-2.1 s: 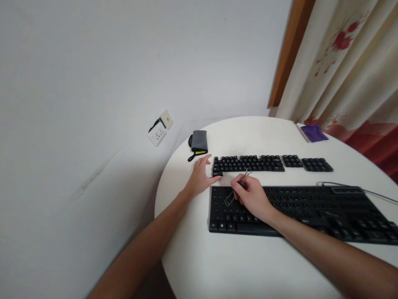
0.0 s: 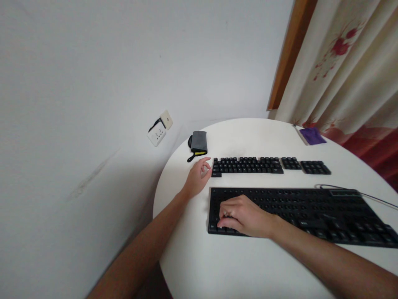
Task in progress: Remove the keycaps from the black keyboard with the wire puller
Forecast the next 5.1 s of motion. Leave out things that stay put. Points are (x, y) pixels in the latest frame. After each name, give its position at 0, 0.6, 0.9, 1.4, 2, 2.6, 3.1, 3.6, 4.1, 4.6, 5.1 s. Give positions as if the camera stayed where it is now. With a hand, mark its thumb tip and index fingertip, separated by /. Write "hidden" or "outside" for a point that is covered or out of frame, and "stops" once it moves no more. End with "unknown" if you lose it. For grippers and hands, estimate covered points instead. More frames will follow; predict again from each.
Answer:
wire keycap puller: (225, 216) (229, 197) (244, 175) (254, 170) (253, 170) (256, 170) (256, 170) (255, 171) (255, 172) (248, 179) (238, 201)
black keycap: hidden hidden (229, 189) (238, 176) (239, 178) (225, 176) stops
left hand: (210, 170)/(210, 159) (211, 172)/(215, 167) (224, 169)/(228, 168) (240, 181)/(242, 172) (239, 182)/(246, 181) (227, 180)/(226, 177) (227, 181)/(228, 170) (225, 178)/(229, 162) (224, 180)/(229, 161) (218, 162)/(223, 160) (222, 164)/(228, 164)
right hand: (217, 224)/(221, 226) (220, 198)/(224, 209) (234, 173)/(233, 183) (247, 166)/(242, 174) (245, 167)/(240, 174) (249, 165)/(244, 174) (249, 166)/(243, 175) (248, 166)/(242, 174) (248, 166)/(242, 175) (240, 175)/(236, 184) (228, 208)/(232, 214)

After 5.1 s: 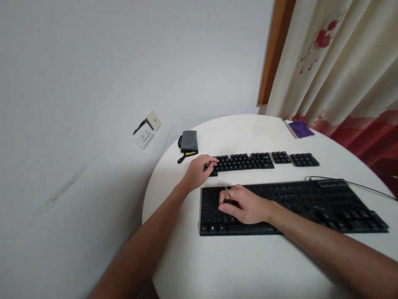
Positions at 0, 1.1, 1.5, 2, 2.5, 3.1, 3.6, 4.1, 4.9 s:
wire keycap puller: (228, 201) (223, 203) (225, 195) (245, 169) stops
black keycap: hidden hidden (226, 218) (229, 178) (234, 180) (226, 173) (221, 174) stops
left hand: (213, 163)/(218, 163) (214, 165)/(221, 165) (215, 165)/(222, 166) (229, 182)/(232, 174) (232, 183)/(236, 180) (229, 175)/(229, 172) (224, 178)/(223, 175) (221, 176)/(224, 163) (220, 176)/(224, 160)
right hand: (219, 209)/(223, 214) (213, 210)/(225, 216) (215, 202)/(223, 212) (235, 167)/(234, 174) (236, 164)/(233, 177) stops

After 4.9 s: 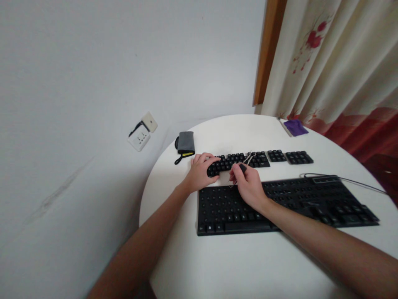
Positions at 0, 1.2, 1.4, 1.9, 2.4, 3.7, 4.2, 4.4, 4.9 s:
wire keycap puller: (242, 168) (226, 208) (225, 201) (227, 219) (227, 199) (240, 171) (242, 169) (245, 168) (250, 166)
black keycap: hidden hidden hidden hidden hidden (225, 174) (226, 174) (220, 165) (224, 174)
left hand: (217, 176)/(220, 160) (208, 160)/(213, 158) (209, 161)/(214, 159) (210, 162)/(215, 160) (211, 163)/(216, 161) (226, 178)/(228, 171) (226, 176)/(232, 172) (220, 166)/(223, 158) (226, 177)/(225, 174)
right hand: (233, 164)/(231, 176) (219, 216)/(234, 220) (217, 208)/(230, 214) (220, 222)/(234, 227) (213, 205)/(228, 212) (229, 166)/(223, 170) (233, 163)/(227, 171) (236, 161)/(229, 169) (243, 157)/(234, 165)

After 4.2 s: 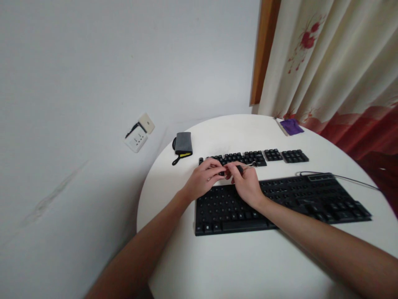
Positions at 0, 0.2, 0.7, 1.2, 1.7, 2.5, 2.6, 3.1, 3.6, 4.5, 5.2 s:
wire keycap puller: (239, 169) (241, 167) (246, 165) (245, 165) (245, 166) (250, 164) (256, 163) (257, 166) (239, 193) (231, 199) (255, 170)
black keycap: (223, 174) (217, 165) (221, 174) (220, 173) (220, 173) (219, 173) (219, 173) (219, 173) hidden hidden hidden
left hand: (223, 176)/(228, 171) (217, 166)/(220, 158) (223, 177)/(223, 174) (220, 177)/(221, 163) (219, 175)/(220, 160) (204, 159)/(209, 151) (211, 163)/(212, 151) (217, 175)/(218, 153) (222, 166)/(227, 159) (232, 172)/(238, 174) (240, 183)/(244, 175)
right hand: (229, 163)/(224, 171) (232, 160)/(226, 169) (239, 157)/(231, 164) (237, 158)/(229, 167) (236, 158)/(229, 168) (242, 164)/(241, 167) (247, 163)/(246, 167) (250, 167)/(249, 171) (232, 193)/(235, 201) (227, 203)/(240, 212) (249, 170)/(249, 181)

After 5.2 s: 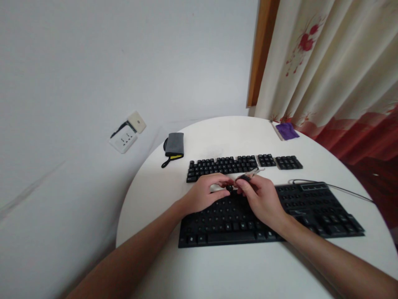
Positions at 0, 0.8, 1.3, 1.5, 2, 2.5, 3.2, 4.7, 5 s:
wire keycap puller: (244, 179) (244, 177) (244, 175) (250, 171) (259, 166) (261, 166) (261, 166) (248, 175) (237, 192)
black keycap: (229, 189) (231, 189) (229, 196) (220, 176) (215, 182) (214, 181) (213, 177) stops
left hand: (229, 192)/(233, 184) (229, 192)/(234, 187) (233, 196)/(233, 195) (223, 178)/(222, 174) (219, 185)/(218, 183) (217, 183)/(215, 182) (214, 180)/(215, 165) (211, 180)/(215, 159) (211, 180)/(214, 159)
right hand: (238, 179)/(239, 191) (236, 177)/(234, 187) (237, 175)/(236, 190) (243, 170)/(239, 184) (252, 164)/(244, 176) (253, 164)/(245, 176) (252, 166)/(244, 176) (241, 176)/(241, 188) (231, 195)/(240, 208)

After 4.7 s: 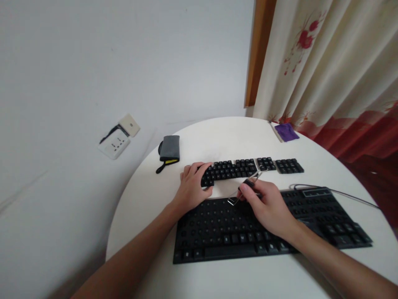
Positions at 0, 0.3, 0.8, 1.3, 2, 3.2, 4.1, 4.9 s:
wire keycap puller: (248, 184) (236, 203) (226, 233) (227, 250) (231, 203) (251, 181) (258, 176) (257, 177)
black keycap: hidden hidden hidden hidden (229, 232) (229, 193) (219, 186) (217, 183)
left hand: (209, 186)/(213, 165) (209, 187)/(212, 165) (211, 181)/(217, 173) (218, 196)/(231, 200) (223, 194)/(231, 200) (229, 194)/(231, 191) (221, 189)/(222, 178) (217, 185)/(220, 173)
right hand: (241, 186)/(240, 198) (230, 207)/(239, 221) (222, 245)/(232, 248) (224, 255)/(235, 257) (227, 208)/(230, 222) (244, 182)/(242, 196) (251, 177)/(244, 188) (250, 178)/(244, 190)

